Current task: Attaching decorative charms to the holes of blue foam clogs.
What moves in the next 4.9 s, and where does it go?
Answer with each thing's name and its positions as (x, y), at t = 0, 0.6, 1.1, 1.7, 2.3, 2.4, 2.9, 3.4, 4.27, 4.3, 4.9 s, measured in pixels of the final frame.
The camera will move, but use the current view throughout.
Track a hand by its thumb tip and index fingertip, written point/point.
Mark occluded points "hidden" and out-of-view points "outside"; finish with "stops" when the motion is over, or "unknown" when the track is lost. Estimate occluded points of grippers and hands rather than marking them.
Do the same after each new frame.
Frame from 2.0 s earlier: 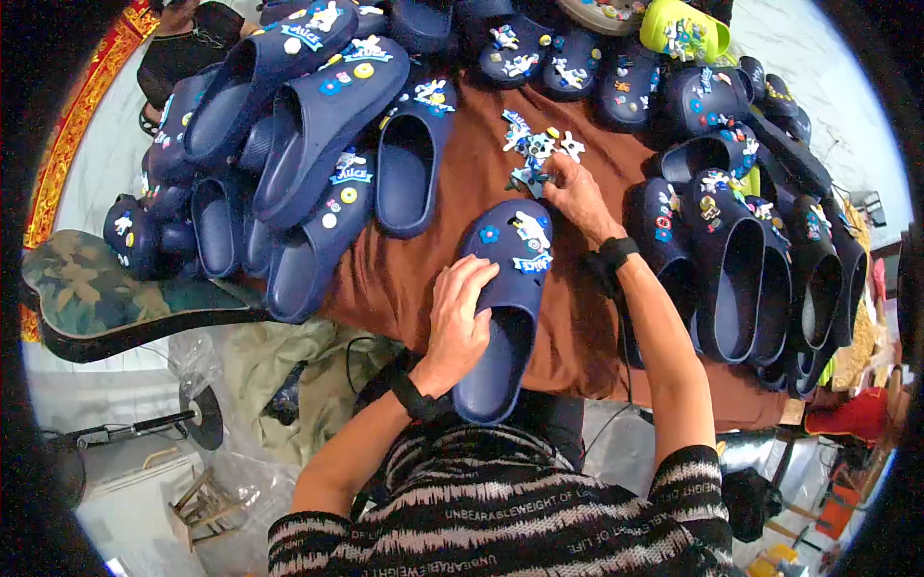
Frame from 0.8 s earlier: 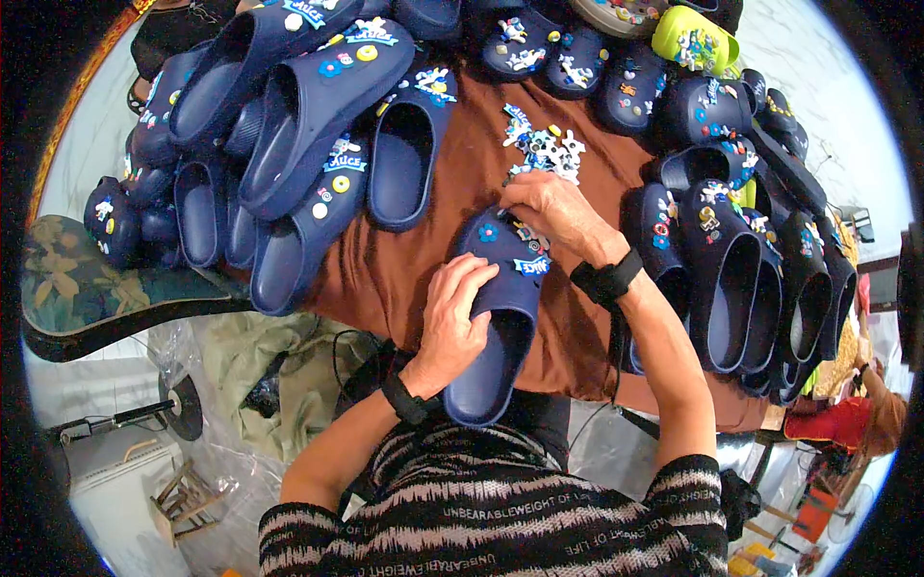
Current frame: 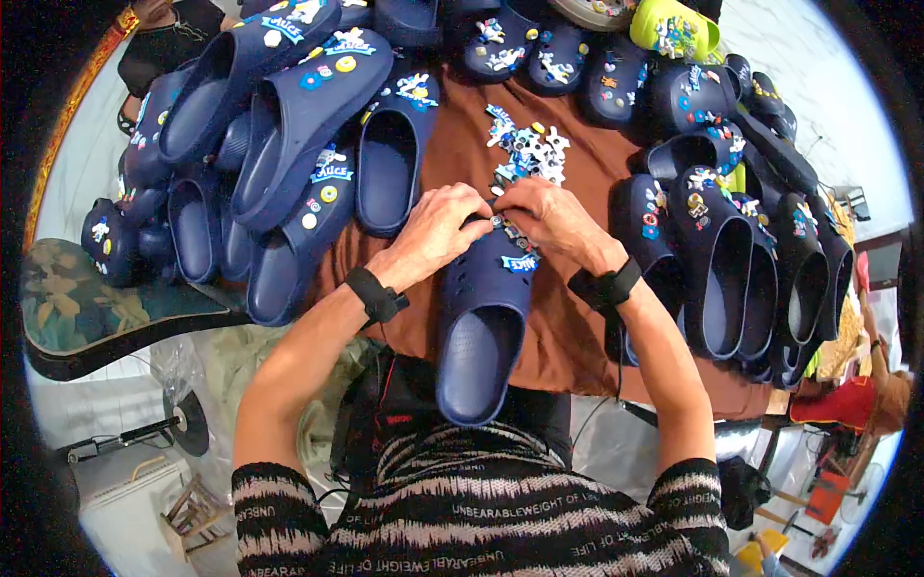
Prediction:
small round pink charm: (494, 215) hidden hidden hidden hidden hidden hidden hidden (506, 216) (506, 216) (515, 216)
left hand: (487, 225)/(484, 215) (502, 274)/(496, 248) (515, 301)/(506, 272) (518, 300)/(505, 272) (516, 300)/(507, 273) (516, 300)/(507, 272) (513, 301)/(505, 273) (513, 296)/(503, 271) (503, 279)/(504, 252) (500, 268)/(502, 241) (490, 242)/(504, 219)
right hand: (512, 216)/(503, 210) (500, 219)/(500, 211) (507, 216)/(510, 209) (506, 224)/(510, 223) (509, 223)/(513, 218) (510, 223)/(513, 217) (506, 220)/(505, 209) (507, 216)/(511, 201) (516, 213)/(514, 207) (517, 216)/(515, 208) (526, 219)/(526, 216)

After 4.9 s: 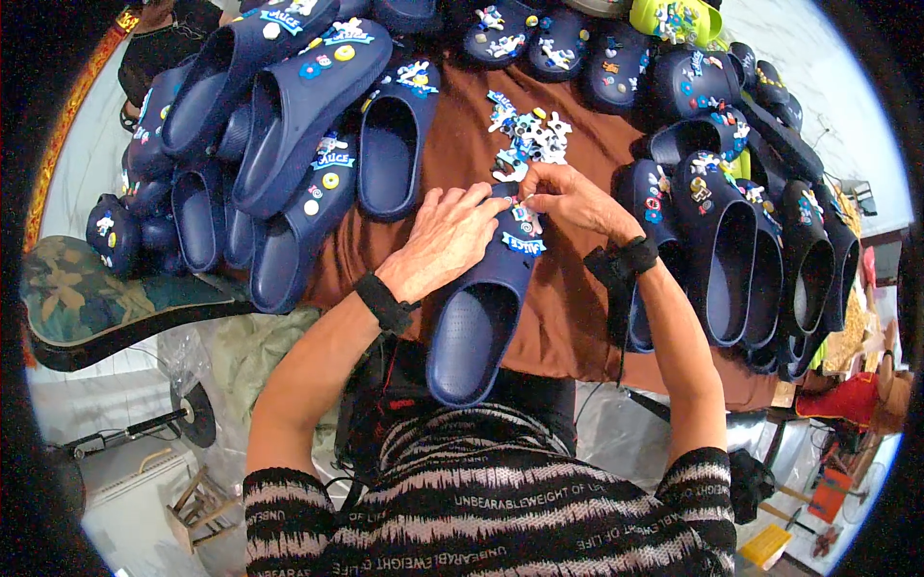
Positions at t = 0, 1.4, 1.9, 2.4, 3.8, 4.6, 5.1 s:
small pink and blue charm: hidden hidden (548, 193) (540, 188) (529, 247) (526, 257) (526, 257)
left hand: (489, 226)/(503, 204) (467, 270)/(466, 238) (474, 283)/(473, 249) (484, 285)/(472, 244) (482, 277)/(472, 237) (483, 280)/(474, 239) (486, 280)/(478, 242)
right hand: (526, 203)/(526, 200) (542, 190)/(542, 180) (554, 191)/(547, 192) (540, 188)/(535, 192) (524, 256)/(533, 249) (549, 215)/(544, 209) (550, 151)/(548, 140)

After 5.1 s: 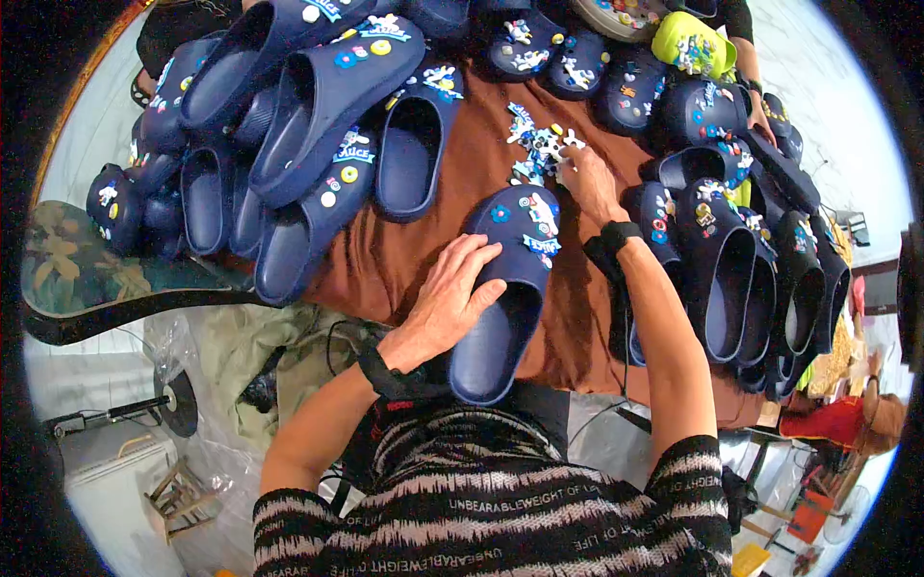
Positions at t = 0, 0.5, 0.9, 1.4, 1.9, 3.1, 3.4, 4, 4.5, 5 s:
small white lettered charm: hidden (559, 168) (504, 196) (474, 226) (481, 243) stops
left hand: (500, 286)/(493, 248) (500, 287)/(492, 245) (496, 281)/(459, 226) (501, 284)/(463, 227) (502, 284)/(463, 226) (495, 302)/(478, 258) (491, 302)/(476, 257) (494, 296)/(489, 254) stops
right hand: (564, 166)/(563, 155) (557, 172)/(557, 166) (515, 209)/(511, 195) (495, 231)/(484, 226) (510, 251)/(488, 245) (525, 193)/(523, 178) (525, 191)/(521, 177) (539, 180)/(541, 165) (536, 166)/(525, 157) (521, 178)/(510, 166)

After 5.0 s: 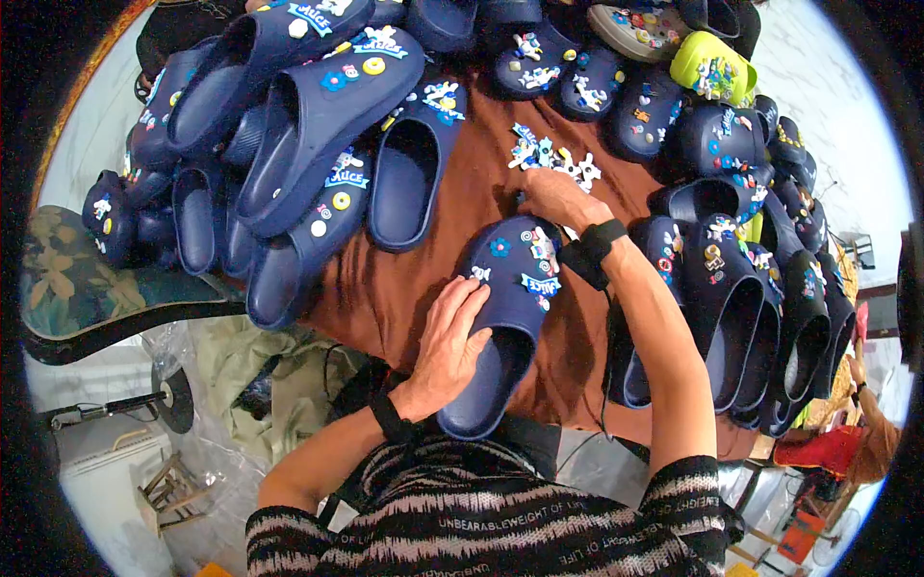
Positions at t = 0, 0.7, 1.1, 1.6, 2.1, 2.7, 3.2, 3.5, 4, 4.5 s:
small round white charm: hidden (542, 172) (541, 179) (533, 194) (474, 273) (488, 263) (499, 256) (478, 274) hidden hidden
right hand: (523, 205)/(512, 192) (541, 170)/(539, 180) (556, 170)/(552, 171) (539, 197)/(539, 191) (484, 273)/(479, 263) (483, 290)/(473, 287) (511, 254)/(502, 247) (493, 273)/(487, 266) (485, 285)/(479, 277) (495, 288)/(484, 283)

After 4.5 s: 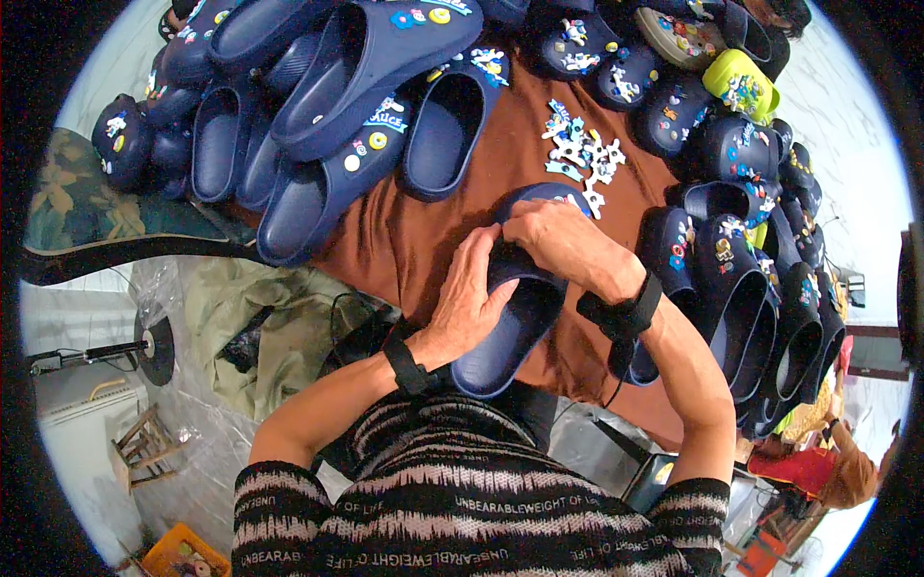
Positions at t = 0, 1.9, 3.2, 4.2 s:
right hand: (522, 246)/(511, 241) (517, 244)/(508, 238) (615, 178)/(610, 167) (611, 177)/(600, 161)

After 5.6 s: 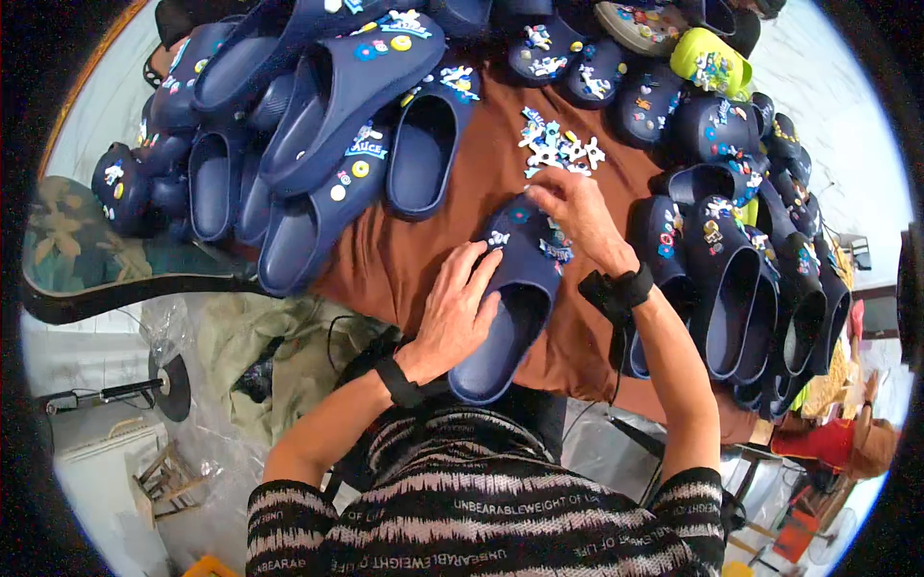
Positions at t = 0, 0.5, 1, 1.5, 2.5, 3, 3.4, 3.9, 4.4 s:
small round yellow charm: hidden (574, 138) (571, 136) (564, 125) (478, 247) (483, 251) (487, 255) (488, 262) (499, 256)
left hand: (491, 294)/(495, 252) (486, 295)/(502, 255) (474, 292)/(485, 249) (478, 294)/(484, 250) (489, 287)/(470, 243) (485, 288)/(471, 243) (486, 286)/(472, 241) (481, 287)/(468, 238) (486, 283)/(482, 233)
right hand: (532, 193)/(534, 187) (574, 158)/(574, 153) (577, 141)/(577, 132) (567, 127)/(560, 124) (494, 254)/(490, 246) (498, 263)/(499, 261) (497, 251)/(485, 252) (508, 263)/(489, 261) (509, 257)/(503, 246)

